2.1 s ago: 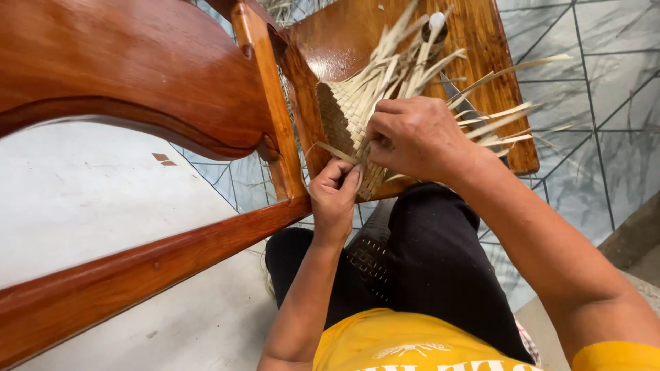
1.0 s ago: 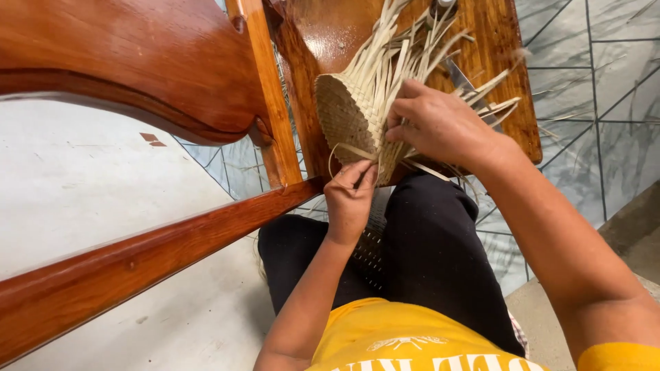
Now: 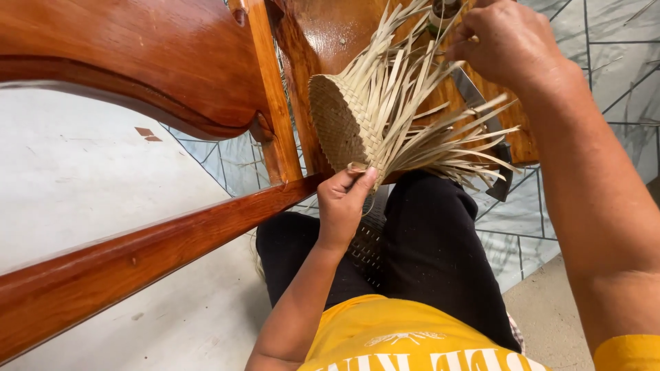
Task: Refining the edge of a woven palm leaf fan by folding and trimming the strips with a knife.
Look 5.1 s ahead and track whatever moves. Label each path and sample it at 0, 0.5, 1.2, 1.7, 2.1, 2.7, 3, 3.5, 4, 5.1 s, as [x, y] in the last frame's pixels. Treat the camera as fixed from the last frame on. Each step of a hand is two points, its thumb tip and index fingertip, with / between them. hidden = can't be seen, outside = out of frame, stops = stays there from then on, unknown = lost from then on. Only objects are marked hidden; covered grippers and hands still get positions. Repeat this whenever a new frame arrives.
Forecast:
woven palm leaf fan with loose strips: [373, 113] [373, 113] [364, 107] [364, 101] [368, 103] [369, 105] [368, 107] [375, 124] [373, 126] [362, 130]
left hand: [372, 174]/[379, 175] [369, 175]/[373, 173] [358, 154]/[362, 159] [367, 153]/[365, 153] [369, 157]/[368, 155] [362, 166]/[366, 157] [364, 161]/[369, 162] [365, 165]/[373, 181] [372, 178]/[377, 181] [373, 180]/[373, 187]
right hand: [453, 51]/[461, 53] [448, 41]/[454, 35] [382, 131]/[390, 127] [381, 117]/[386, 117] [394, 92]/[400, 90] [391, 82]/[402, 82] [399, 77]/[406, 73] [391, 177]/[388, 174] [392, 143]/[386, 131] [377, 146]/[381, 140]

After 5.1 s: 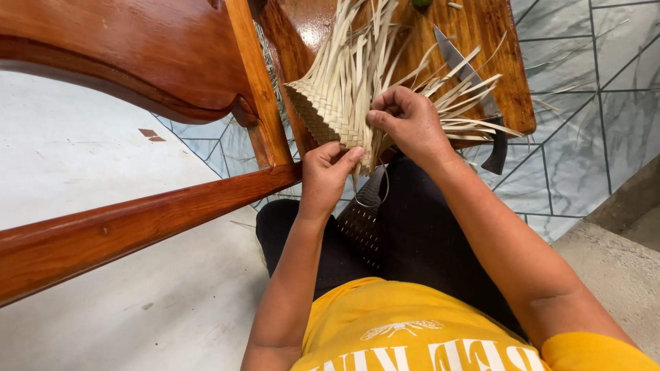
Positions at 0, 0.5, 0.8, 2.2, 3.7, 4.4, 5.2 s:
woven palm leaf fan with loose strips: [351, 101] [343, 109] [343, 110] [345, 126] [350, 116] [354, 115] [359, 113]
left hand: [363, 148]/[364, 157] [363, 156]/[363, 164] [367, 160]/[368, 168] [367, 155]/[368, 163] [364, 152]/[369, 159] [369, 151]/[373, 163] [375, 150]/[379, 172]
right hand: [367, 117]/[372, 111] [376, 129]/[374, 127] [368, 140]/[372, 133] [479, 301]/[475, 290] [383, 162]/[379, 159] [385, 160]/[381, 156] [383, 159]/[389, 162]

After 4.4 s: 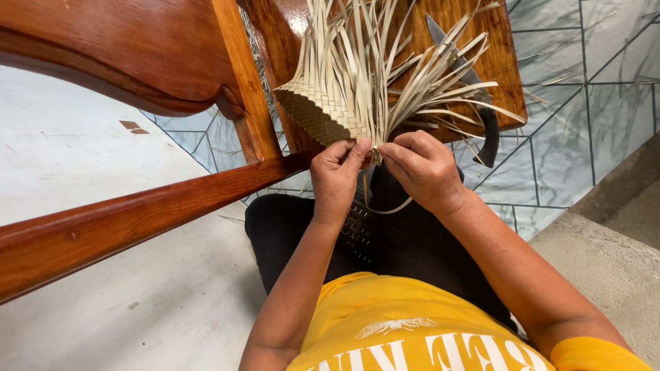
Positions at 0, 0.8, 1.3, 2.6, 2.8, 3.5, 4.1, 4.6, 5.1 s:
left hand: [367, 139]/[371, 152] [374, 138]/[378, 161] [372, 128]/[376, 152] [371, 137]/[376, 150] [370, 138]/[375, 153] [368, 141]/[373, 156] [360, 145]/[364, 163] [357, 155]/[362, 174] [358, 169]/[360, 178]
right hand: [383, 148]/[380, 144] [382, 148]/[388, 150] [388, 141]/[389, 140] [382, 144]/[386, 147] [381, 144]/[385, 145] [384, 148]/[384, 145] [381, 137]/[381, 133] [366, 130]/[371, 132] outside

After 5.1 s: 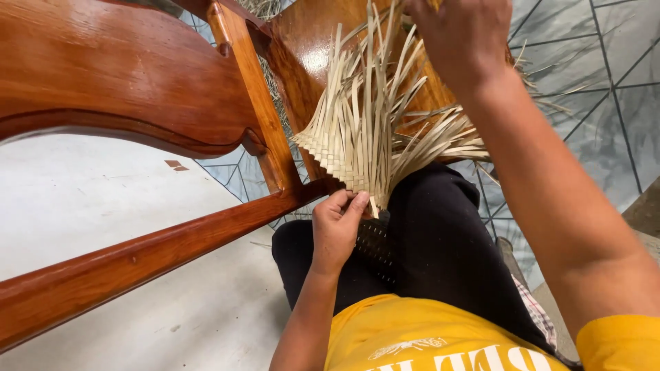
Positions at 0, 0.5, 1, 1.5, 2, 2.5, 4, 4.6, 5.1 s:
woven palm leaf fan with loose strips: [361, 144] [355, 145] [348, 152] [349, 149] [350, 151] [350, 157] [351, 153] [353, 160] [353, 162]
left hand: [366, 196]/[369, 203] [366, 195]/[371, 205] [367, 194]/[373, 204] [365, 192]/[371, 201] [370, 201]/[370, 206] [362, 209]/[362, 205] [364, 195]/[356, 188] [379, 206]/[366, 197] [385, 200]/[376, 205]
right hand: [401, 19]/[420, 8] [379, 172]/[378, 166] [359, 138]/[368, 136] [358, 131]/[368, 132] [353, 134]/[363, 132] [401, 154]/[408, 147] [381, 186]/[377, 177] [384, 178]/[381, 173] [375, 183]/[377, 177]

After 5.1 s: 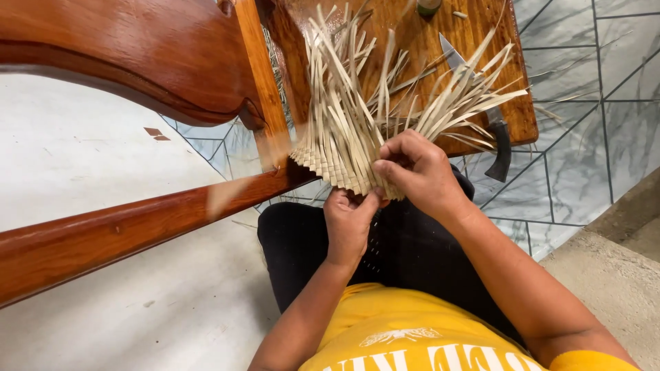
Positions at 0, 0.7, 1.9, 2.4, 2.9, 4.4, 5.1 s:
woven palm leaf fan with loose strips: [357, 142] [364, 145] [356, 139] [362, 132] [362, 124] [369, 141] [370, 138]
knife with black handle: [488, 105] [488, 105] [602, 106] [418, 147] [418, 194] [449, 190] [463, 192]
left hand: [388, 184]/[377, 189] [383, 189]/[375, 183] [360, 184]/[356, 176] [378, 172]/[367, 181] [379, 167]/[365, 173] [379, 194]/[374, 184] [378, 191]/[375, 182]
right hand: [378, 166]/[381, 160] [407, 190]/[408, 183] [618, 65]/[619, 62] [387, 161]/[389, 141] [396, 211]/[399, 200] [447, 192]/[441, 179] [464, 199]/[450, 185]

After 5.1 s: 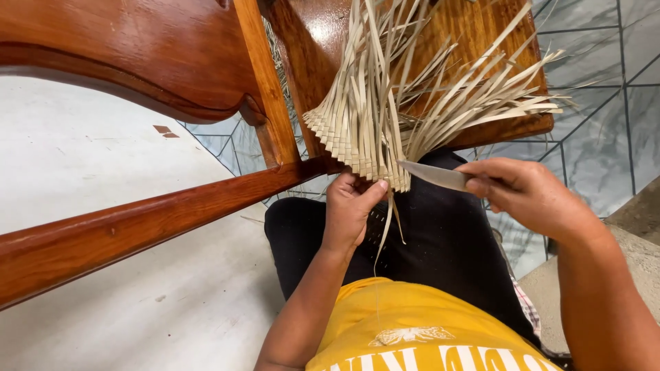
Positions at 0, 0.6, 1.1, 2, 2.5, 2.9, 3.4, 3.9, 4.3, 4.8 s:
knife with black handle: [469, 184] [462, 210] [450, 205] [454, 193] [499, 166] [516, 107] [476, 80] stops
left hand: [383, 185]/[380, 176] [389, 180]/[384, 167] [385, 168]/[377, 165] [375, 161]/[371, 176] [366, 163]/[365, 177] [374, 167]/[376, 186] [373, 170]/[385, 172] [378, 170]/[387, 178] [395, 176]/[408, 181] [397, 173]/[409, 181]
right hand: [470, 192]/[456, 177] [456, 208]/[439, 192] [450, 207]/[438, 184] [455, 193]/[443, 178] [512, 175]/[489, 156] [466, 100]/[470, 88] [500, 128]/[504, 116] [448, 246]/[437, 237] [457, 192]/[455, 163] [430, 180]/[434, 179]

